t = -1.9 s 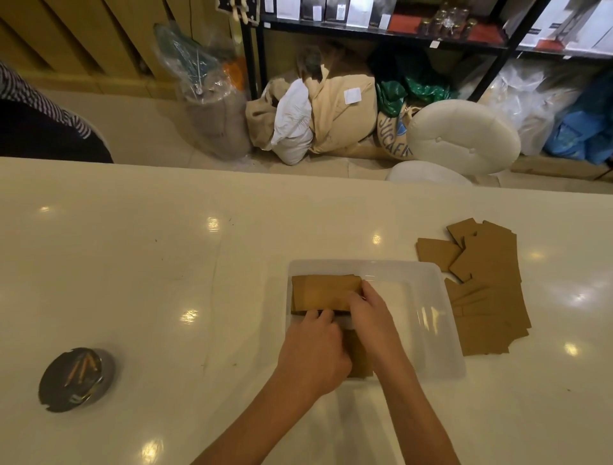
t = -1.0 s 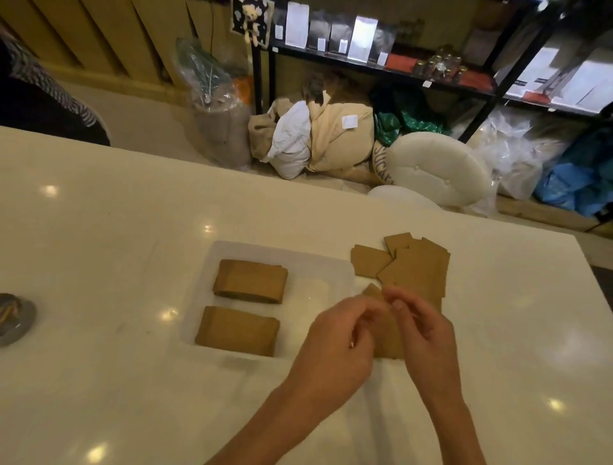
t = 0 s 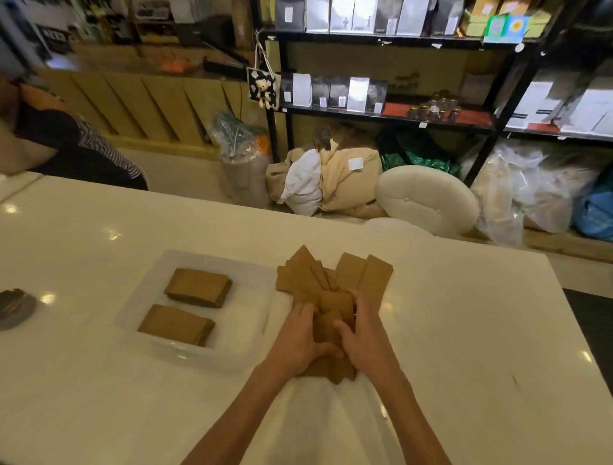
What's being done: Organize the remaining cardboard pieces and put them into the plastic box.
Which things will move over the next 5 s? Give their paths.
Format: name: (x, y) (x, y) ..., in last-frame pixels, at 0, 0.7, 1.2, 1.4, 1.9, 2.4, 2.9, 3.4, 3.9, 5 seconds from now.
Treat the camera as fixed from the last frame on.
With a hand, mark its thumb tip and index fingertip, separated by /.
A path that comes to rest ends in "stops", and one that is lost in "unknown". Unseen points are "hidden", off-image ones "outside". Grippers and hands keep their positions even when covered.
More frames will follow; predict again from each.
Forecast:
thick bunch of brown cardboard sleeves: (328, 324) (369, 394) (364, 385) (365, 392) (362, 401) (361, 427) (369, 429) (355, 411) (338, 351) (338, 395)
left hand: (342, 350)/(321, 316) (379, 432)/(364, 389) (349, 434)/(341, 393) (350, 445)/(346, 404) (355, 429)/(358, 375) outside/(332, 415) (356, 444)/(341, 396) (350, 427)/(326, 384) (328, 371)/(311, 345) (334, 410)/(330, 368)
right hand: (334, 319)/(346, 288) (385, 405)/(389, 367) (347, 432)/(338, 401) (345, 434)/(336, 410) (344, 359)/(343, 330) (343, 391)/(331, 390) (404, 373)/(396, 371) (379, 439)/(380, 414) (501, 434)/(503, 417) (340, 411)/(360, 366)

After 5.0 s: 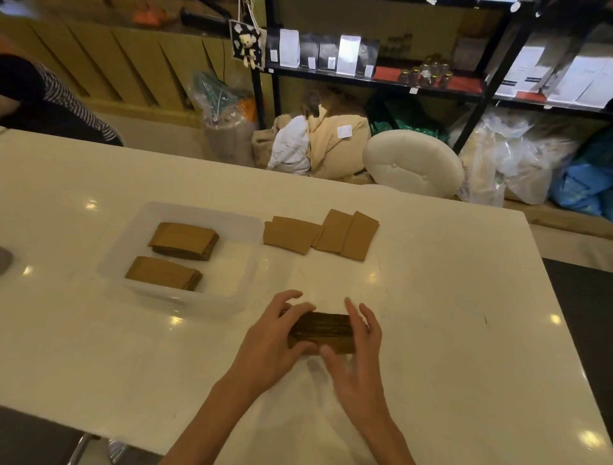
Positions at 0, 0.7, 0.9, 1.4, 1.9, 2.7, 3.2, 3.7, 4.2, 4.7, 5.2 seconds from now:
thick bunch of brown cardboard sleeves: (322, 332) (334, 339) (342, 335) (344, 350) (351, 353) (348, 348) (344, 347) (354, 346) (330, 314) (339, 323) (336, 330)
left hand: (318, 343)/(315, 307) (316, 310)/(316, 317) (332, 306)/(331, 308) (324, 314)/(330, 313) (335, 316)/(344, 328) (321, 305)/(339, 304) (313, 299)/(331, 302) (369, 404)/(362, 298) (315, 278)/(317, 279) (317, 307)/(314, 307) (311, 304)/(326, 304)
right hand: (324, 342)/(343, 301) (346, 332)/(361, 314) (357, 326)/(364, 310) (374, 331)/(372, 326) (382, 334)/(374, 325) (386, 329)/(380, 307) (366, 328)/(359, 322) (359, 325)/(341, 330) (390, 310)/(375, 289) (367, 306)/(366, 311) (371, 314)/(369, 293)

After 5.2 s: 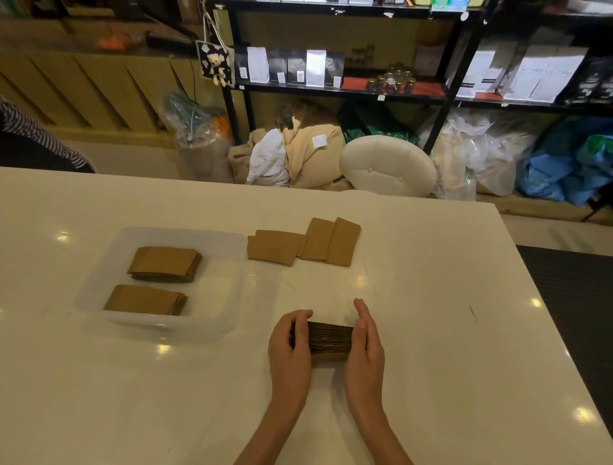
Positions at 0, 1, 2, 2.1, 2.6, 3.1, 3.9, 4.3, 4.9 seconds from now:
thick bunch of brown cardboard sleeves: (328, 340) (342, 352) (153, 252) (155, 253) (163, 253) (160, 251) stops
thin bunch of brown cardboard sleeves: (305, 243) (305, 243) (305, 243) (305, 243) (305, 243) (305, 243) (305, 243) (310, 237) (306, 256)
left hand: (300, 317)/(315, 315) (325, 318)/(331, 320) (136, 270)/(151, 219) (134, 271)/(153, 220) (142, 264)/(154, 223) (138, 263)/(154, 219) (269, 232)/(281, 221) (292, 235)/(275, 229) (299, 258)/(293, 239)
right hand: (361, 320)/(357, 299) (343, 358)/(354, 320) (148, 247)/(175, 242) (148, 248)/(178, 242) (158, 248)/(199, 244) (164, 239)/(191, 246) (332, 231)/(349, 237) (321, 229)/(347, 226) (304, 238)/(312, 241)

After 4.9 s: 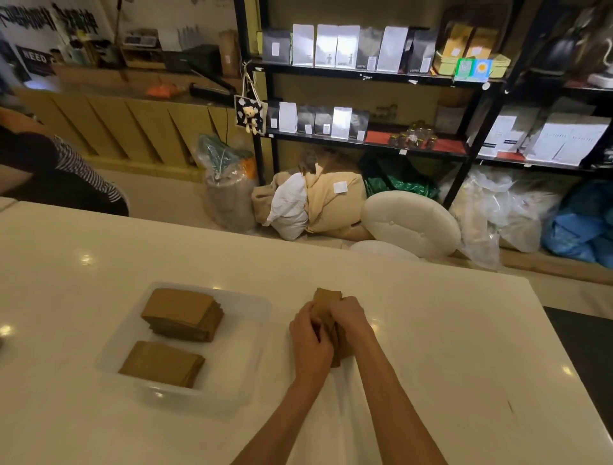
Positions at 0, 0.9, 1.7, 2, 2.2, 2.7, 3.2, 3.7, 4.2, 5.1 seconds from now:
thin bunch of brown cardboard sleeves: (330, 324) (382, 407) (349, 411) (357, 410) (359, 413) (360, 416) (361, 413) (353, 409) (370, 420) (368, 428)
left hand: (322, 326)/(318, 305) (372, 410)/(371, 385) (315, 413)/(321, 367) (326, 378)/(337, 369) (327, 378)/(339, 369) (327, 383)/(343, 377) (328, 372)/(345, 379) (323, 354)/(335, 357) (326, 380)/(346, 392) (343, 396)/(355, 403)
right hand: (329, 305)/(336, 306) (384, 400)/(408, 374) (372, 409)/(385, 377) (376, 394)/(397, 371) (381, 396)/(376, 385) (396, 404)/(390, 379) (359, 417)/(377, 382) (404, 401)/(399, 379) (402, 407)/(396, 403) (386, 445)/(383, 412)

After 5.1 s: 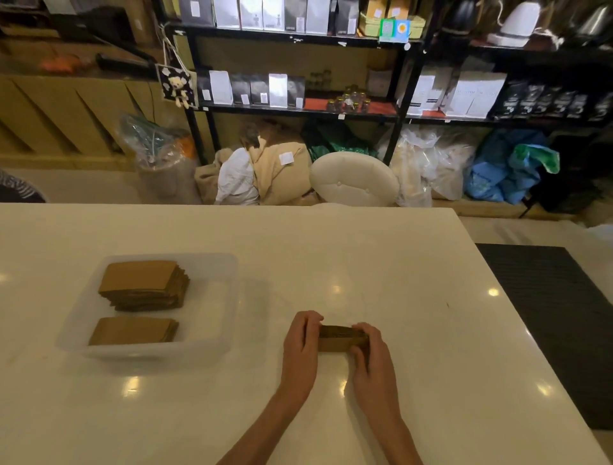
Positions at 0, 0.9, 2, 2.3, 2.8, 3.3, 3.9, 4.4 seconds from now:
translucent plastic box: (153, 305) (153, 305) (153, 305) (153, 305) (153, 305) (153, 305) (153, 305) (238, 309)
thin bunch of brown cardboard sleeves: (340, 338) (175, 297) (134, 329) (134, 333) (133, 333) (127, 336) (106, 327) (106, 327)
left hand: (316, 319)/(326, 322) (34, 288)/(43, 263) (104, 329)/(140, 296) (118, 325)/(139, 305) (113, 343)/(142, 320) (124, 331)/(144, 327) (64, 284)/(79, 273) (156, 306)/(181, 299)
right hand: (356, 351)/(350, 325) (201, 303)/(215, 280) (150, 333)/(163, 332) (146, 337)/(155, 339) (125, 323)/(162, 327) (159, 261)/(170, 270) (222, 300)/(242, 284) (316, 314)/(300, 302)

